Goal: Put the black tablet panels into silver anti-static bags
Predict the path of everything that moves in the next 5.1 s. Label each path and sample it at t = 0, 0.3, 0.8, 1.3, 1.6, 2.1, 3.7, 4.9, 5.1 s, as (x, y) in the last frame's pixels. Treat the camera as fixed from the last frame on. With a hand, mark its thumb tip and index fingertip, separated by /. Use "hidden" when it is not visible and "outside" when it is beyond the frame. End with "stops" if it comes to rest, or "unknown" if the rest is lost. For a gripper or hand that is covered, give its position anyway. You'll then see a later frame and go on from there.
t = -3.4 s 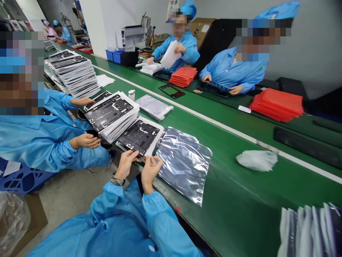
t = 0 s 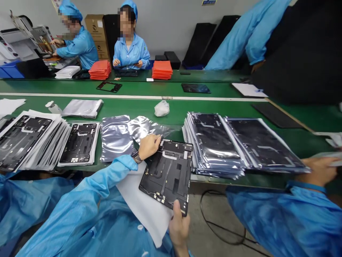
black tablet panel: (168, 173) (169, 177) (179, 177) (167, 175) (167, 179) (166, 178) (156, 146) (164, 163) (174, 168)
white foam sheet: (147, 207) (148, 209) (152, 207) (150, 204) (152, 211) (159, 215) (153, 183) (160, 199) (171, 208)
silver anti-static bag: (148, 130) (149, 129) (150, 133) (152, 131) (156, 133) (152, 130) (154, 146) (164, 165) (174, 170)
left hand: (160, 138)/(161, 139) (162, 145)/(163, 142) (158, 146)/(159, 147) (162, 145)/(160, 150) (165, 150)/(163, 150) (159, 150)/(161, 145) (161, 167)/(163, 162) (148, 170)/(148, 166) (153, 162)/(155, 162)
right hand: (177, 199)/(169, 197) (180, 199)/(171, 198) (186, 206)/(177, 201) (171, 199)/(164, 198) (176, 200)/(168, 204) (181, 196)/(178, 210) (165, 165)/(160, 168) (179, 168)/(178, 164) (189, 172)/(188, 165)

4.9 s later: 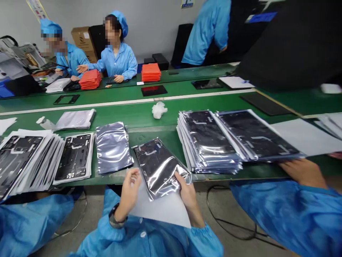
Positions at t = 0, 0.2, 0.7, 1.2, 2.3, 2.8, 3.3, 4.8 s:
black tablet panel: (160, 168) (170, 173) (144, 142) (142, 147) (215, 142) (209, 140) stops
white foam sheet: (160, 206) (173, 216) (214, 128) (216, 130) (191, 147) hidden hidden hidden
silver anti-static bag: (161, 169) (171, 174) (145, 143) (143, 148) (215, 144) (210, 141) stops
left hand: (145, 177)/(145, 173) (149, 168)/(153, 168) (127, 144)/(127, 141) (126, 149)/(127, 145) (206, 128)/(200, 130) (132, 164)/(130, 153) (112, 176)/(110, 165) (68, 172)/(74, 176)
right hand: (176, 171)/(175, 166) (186, 175)/(185, 167) (256, 121)/(242, 124) (236, 142)/(231, 143) (239, 167)/(242, 168) unknown

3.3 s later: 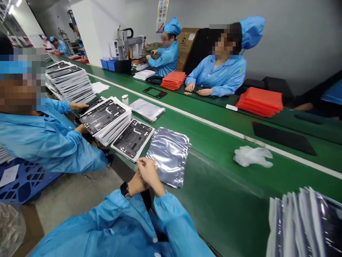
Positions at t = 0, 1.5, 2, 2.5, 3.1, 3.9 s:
black tablet panel: (133, 138) (133, 138) (132, 135) (131, 135) (174, 144) (294, 242)
white foam sheet: hidden (143, 145) (142, 145) (142, 146) (151, 149) (220, 210)
left hand: (153, 180)/(158, 170) (126, 149)/(127, 154) (126, 146)/(125, 150) (127, 144)/(126, 144) (174, 171)/(169, 170) outside
right hand: (138, 161)/(136, 165) (130, 156)/(132, 159) (131, 157)/(131, 159) (139, 161)/(137, 163) (174, 176)/(170, 173) outside

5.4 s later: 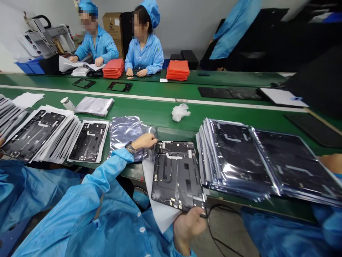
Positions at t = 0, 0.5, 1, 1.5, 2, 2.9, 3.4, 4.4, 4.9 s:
black tablet panel: (177, 176) (190, 183) (175, 177) (174, 184) (176, 187) (175, 180) (165, 149) (172, 157) (216, 175)
white foam sheet: (158, 203) (166, 207) (160, 206) (165, 224) (172, 228) (170, 210) (160, 183) (158, 176) (203, 205)
silver anti-static bag: (133, 133) (136, 135) (141, 132) (150, 134) (149, 133) (158, 137) (163, 148) (172, 159) (217, 177)
left hand: (156, 140)/(153, 146) (161, 147)/(156, 146) (162, 146)/(161, 148) (167, 151)/(165, 154) (166, 153)/(164, 154) (169, 157)/(166, 157) (172, 164)/(168, 163) (164, 190)/(163, 195) (169, 163)/(167, 160)
right hand: (193, 201)/(185, 219) (211, 216)/(193, 226) (193, 202)/(181, 211) (198, 205)/(185, 204) (204, 204)/(192, 201) (206, 190)/(190, 195) (176, 168)/(171, 174) (185, 163)/(183, 167) (261, 188)/(258, 188)

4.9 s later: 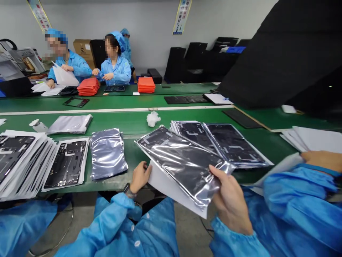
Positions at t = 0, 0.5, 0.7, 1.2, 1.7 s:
black tablet panel: (182, 164) (233, 147) (222, 155) (223, 147) (202, 147)
white foam sheet: (171, 188) (202, 146) (202, 145) (197, 145) (197, 145)
silver anti-static bag: (183, 166) (234, 149) (223, 156) (223, 148) (203, 148)
left hand: (150, 165)/(149, 163) (184, 131)/(180, 132) (191, 126)/(189, 124) (190, 117)/(187, 116) (163, 126)/(161, 129)
right hand: (207, 164)/(208, 165) (264, 160)/(267, 159) (240, 173)/(239, 172) (239, 167)/(233, 170) (224, 159)/(220, 173)

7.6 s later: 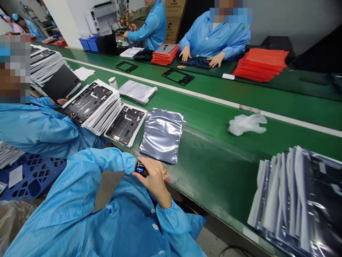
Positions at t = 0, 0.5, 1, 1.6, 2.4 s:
right hand: (133, 172)/(137, 158) (133, 172)/(137, 158) (158, 164)/(155, 163) (134, 161)/(133, 161) (126, 148)/(128, 144)

